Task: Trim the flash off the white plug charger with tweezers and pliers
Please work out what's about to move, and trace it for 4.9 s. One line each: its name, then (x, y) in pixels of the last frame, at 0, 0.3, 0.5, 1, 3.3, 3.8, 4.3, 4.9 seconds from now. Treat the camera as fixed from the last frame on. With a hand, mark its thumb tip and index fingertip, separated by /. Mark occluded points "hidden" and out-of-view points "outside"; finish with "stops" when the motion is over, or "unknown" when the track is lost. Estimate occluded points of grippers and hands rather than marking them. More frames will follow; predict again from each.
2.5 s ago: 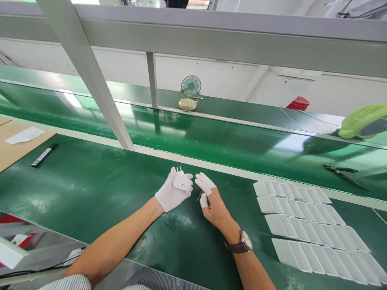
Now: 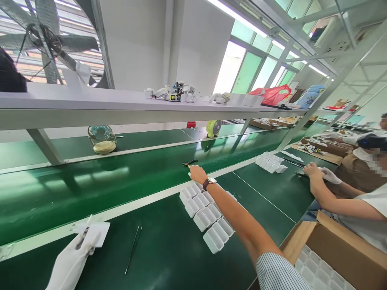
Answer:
white plug charger: (94, 234) (96, 233) (97, 232) (100, 230) hidden hidden (101, 239) (102, 241)
black and yellow cutting pliers: (189, 164) (189, 164) (183, 162) (153, 227) (168, 243) stops
right hand: (185, 174)/(187, 169) (186, 171)/(188, 167) (179, 166)/(180, 163) (169, 211)/(162, 207) (174, 240)/(177, 254) (164, 268)/(179, 267) (175, 265)/(178, 272) (158, 237)/(163, 242)

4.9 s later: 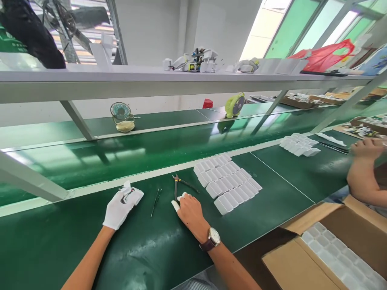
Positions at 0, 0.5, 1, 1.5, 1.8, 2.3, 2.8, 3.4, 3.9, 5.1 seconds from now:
white plug charger: (132, 196) (132, 191) (133, 192) (133, 192) (133, 192) (133, 192) (133, 192) (133, 192) (133, 192) (145, 201)
black tweezers: (155, 202) (155, 202) (156, 200) (94, 207) (65, 220) (77, 213) (72, 212) (67, 216) stops
black and yellow cutting pliers: (180, 184) (180, 184) (178, 185) (138, 193) (98, 213) (91, 205) (84, 204) (82, 207) stops
left hand: (135, 195)/(131, 190) (137, 193)/(129, 188) (154, 209)/(152, 211) (92, 215)/(95, 218) (60, 230)/(64, 233) (67, 223)/(73, 225) (61, 223)/(68, 223) (64, 223)/(66, 224) (117, 201)/(107, 190) (144, 186)/(150, 190)
right hand: (175, 198)/(179, 202) (173, 200)/(175, 199) (187, 187)/(185, 189) (149, 199)/(146, 194) (109, 213)/(108, 214) (103, 208)/(100, 206) (94, 209)/(93, 204) (126, 224)/(116, 225) (157, 193)/(151, 190) (151, 208)/(148, 189)

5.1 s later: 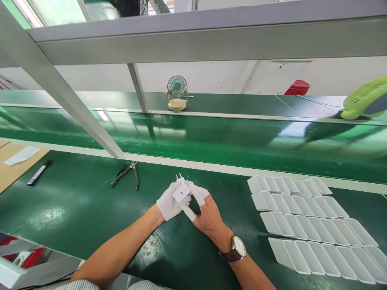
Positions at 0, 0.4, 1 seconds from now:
white plug charger: (181, 192) (182, 185) (157, 138)
left hand: (184, 177)/(189, 184) (184, 177)/(186, 173) (158, 141)/(151, 134)

